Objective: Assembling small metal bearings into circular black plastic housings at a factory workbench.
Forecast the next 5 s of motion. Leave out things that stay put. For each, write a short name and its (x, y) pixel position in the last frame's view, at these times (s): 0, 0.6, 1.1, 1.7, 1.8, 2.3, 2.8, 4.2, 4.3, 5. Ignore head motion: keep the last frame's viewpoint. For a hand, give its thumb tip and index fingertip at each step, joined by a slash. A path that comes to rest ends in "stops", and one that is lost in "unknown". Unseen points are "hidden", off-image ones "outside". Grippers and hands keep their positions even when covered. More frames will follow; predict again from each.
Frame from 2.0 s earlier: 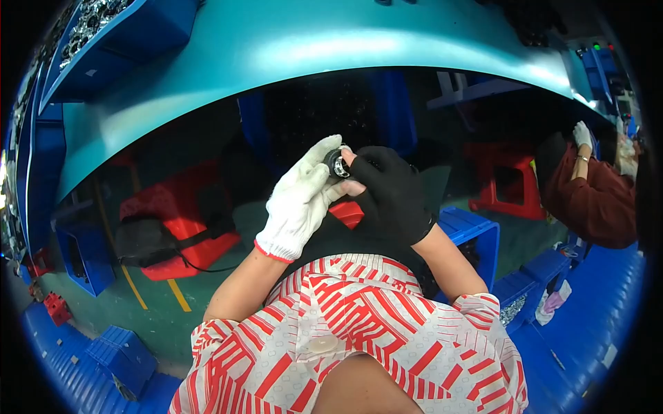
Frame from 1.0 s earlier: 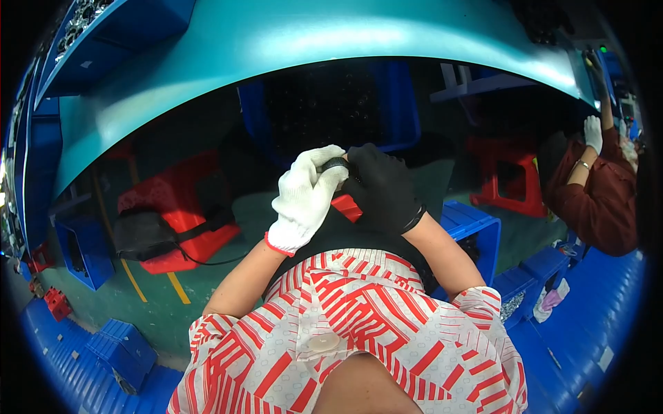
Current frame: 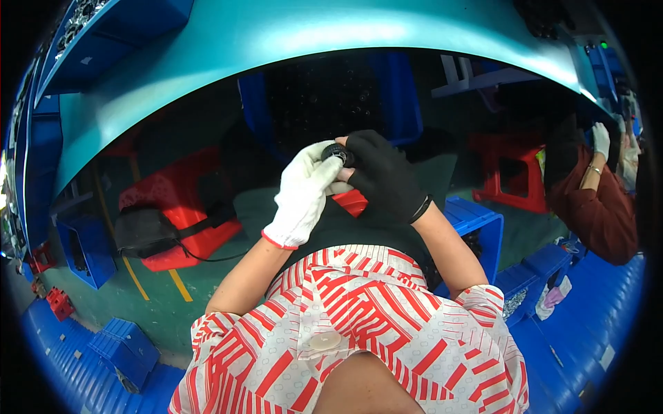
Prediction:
left hand: (337, 158)/(340, 144) (341, 162)/(338, 144) (342, 162)/(335, 142) (327, 150)/(334, 138) (331, 152)/(336, 140) (345, 169)/(336, 139) (347, 173)/(336, 133) (328, 157)/(328, 140) (329, 156)/(329, 140) (334, 160)/(333, 138)
right hand: (345, 172)/(343, 143) (346, 171)/(343, 141) (352, 170)/(342, 148) (351, 170)/(346, 141) (352, 174)/(348, 144) (352, 159)/(345, 151) (347, 164)/(345, 154) (348, 161)/(347, 151) (347, 163)/(346, 151) (349, 177)/(349, 155)

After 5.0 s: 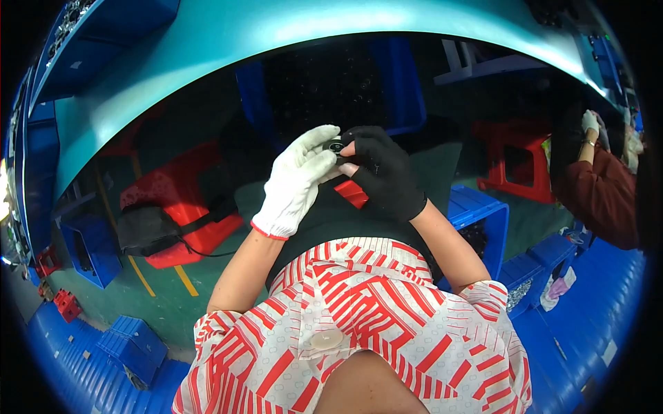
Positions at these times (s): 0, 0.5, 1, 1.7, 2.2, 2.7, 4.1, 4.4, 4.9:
black ring housing: hidden hidden outside outside (360, 159) (345, 154) (335, 157) (317, 141) (311, 136)
left hand: (333, 151)/(331, 129) (336, 162)/(327, 125) (295, 139)/(290, 119) (324, 143)/(321, 121) (369, 186)/(356, 127) (343, 169)/(326, 124) (331, 174)/(335, 141) (310, 147)/(311, 124) (303, 137)/(310, 114)
right hand: (349, 169)/(348, 146) (347, 172)/(347, 142) (355, 120)/(357, 92) outside (383, 150)/(358, 158) (354, 169)/(353, 153) (354, 157)/(349, 133) outside outside

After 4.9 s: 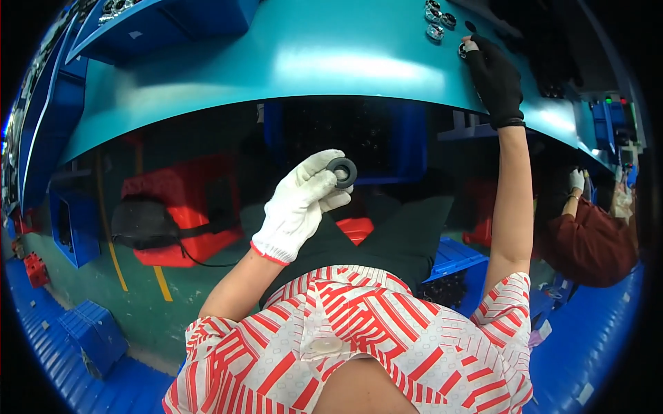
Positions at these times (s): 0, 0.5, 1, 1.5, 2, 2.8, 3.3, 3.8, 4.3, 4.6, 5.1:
black ring housing: (341, 173) (349, 180) (359, 187) (341, 182) (353, 187) (358, 194) (365, 195) (371, 196) (377, 197) (353, 214) (384, 184)
silver metal bearing: (464, 49) (464, 54) (369, 189) hidden hidden hidden hidden hidden hidden hidden (380, 183)
left hand: (332, 172)/(339, 153) (341, 181)/(343, 159) (354, 192)/(355, 172) (356, 193)/(351, 167) (363, 192)/(358, 173) (370, 194)/(366, 179) (365, 209)/(361, 197) (359, 208)/(362, 198) (368, 200)/(369, 188) (356, 211)/(357, 203) (385, 187)/(385, 174)
right hand: (474, 42)/(469, 36) (465, 56)/(470, 48) (373, 202)/(375, 181) (359, 204)/(357, 174) (365, 194)/(362, 175) (360, 198)/(367, 186) (351, 214)/(354, 201) (355, 212)/(356, 201) (358, 205)/(361, 190) (352, 216)/(355, 207) (399, 184)/(393, 169)

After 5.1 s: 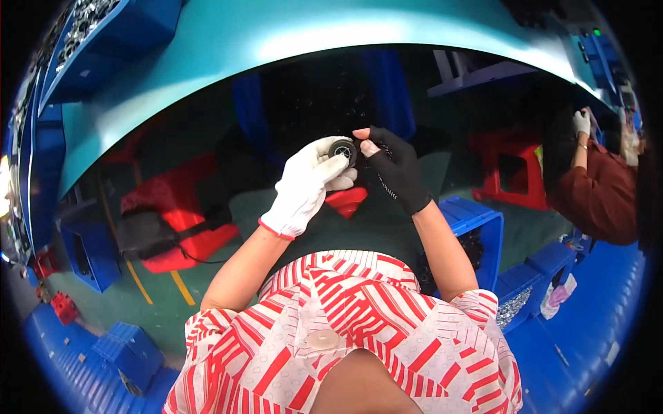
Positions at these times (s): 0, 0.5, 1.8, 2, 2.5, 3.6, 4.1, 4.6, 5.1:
black ring housing: (343, 154) (334, 169) (336, 167) (335, 173) (334, 171) (337, 171) (334, 183) (343, 173) (339, 173)
silver metal bearing: (342, 154) hidden (336, 167) (335, 174) hidden (339, 172) stops
left hand: (345, 157)/(349, 143) (340, 171)/(338, 154) (336, 169)/(340, 156) (338, 176)/(337, 157) (337, 168)/(331, 146) (344, 176)/(334, 147) (342, 188)/(339, 151) (338, 172)/(337, 156) (328, 169)/(333, 154)
right hand: (363, 151)/(356, 136) (345, 183)/(341, 156) (344, 182)/(344, 161) (350, 179)/(348, 160) (342, 181)/(338, 161) (338, 187)/(339, 158) (343, 182)/(340, 172) (342, 187)/(340, 159) (338, 187)/(338, 160)

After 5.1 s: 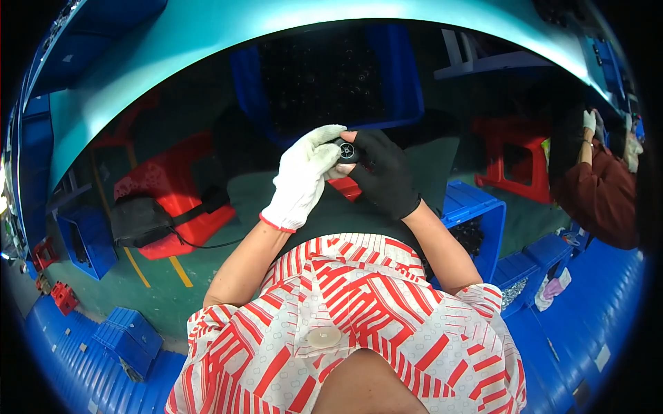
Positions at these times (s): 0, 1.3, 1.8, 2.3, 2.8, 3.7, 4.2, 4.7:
black ring housing: hidden hidden hidden hidden outside (343, 141) (315, 129) (313, 125)
left hand: (335, 146)/(340, 130) (351, 165)/(342, 125) (324, 141)/(309, 105) (298, 11)/outside (300, 20)/outside (357, 171)/(342, 110) (331, 148)/(318, 103) (317, 137)/(314, 99)
right hand: (345, 166)/(346, 137) (367, 134)/(346, 149) (355, 114)/(374, 120) outside outside (360, 148)/(363, 133) (403, 25)/(408, 8) outside

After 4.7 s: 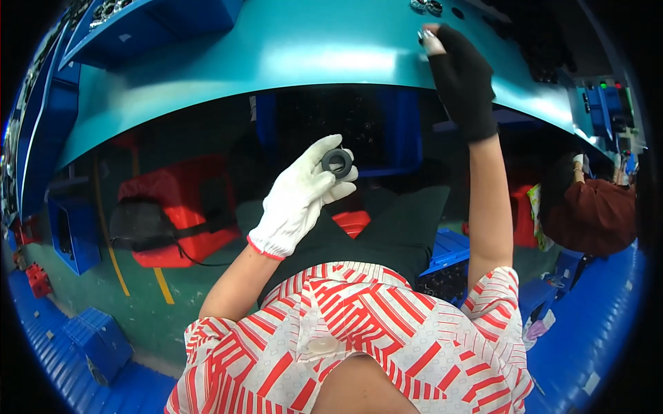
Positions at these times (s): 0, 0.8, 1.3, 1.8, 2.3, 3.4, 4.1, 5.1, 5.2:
black ring housing: (337, 162) (361, 182) (355, 180) (354, 183) (351, 185) (349, 192) stops
silver metal bearing: (424, 36) (373, 182) (356, 186) (354, 191) (352, 189) hidden hidden (357, 187) (354, 191)
left hand: (342, 172)/(337, 140) (361, 191)/(361, 164) (359, 190)/(356, 166) (362, 197)/(348, 166) (355, 191)/(350, 175) (356, 196)/(353, 179) (356, 192)/(347, 167) (358, 191)/(360, 172) (359, 193)/(357, 172)
right hand: (430, 43)/(427, 26) (383, 182)/(380, 173) (366, 187)/(366, 167) (359, 198)/(361, 173) (357, 200)/(357, 179) (353, 203)/(357, 180) (356, 203)/(356, 172) stops

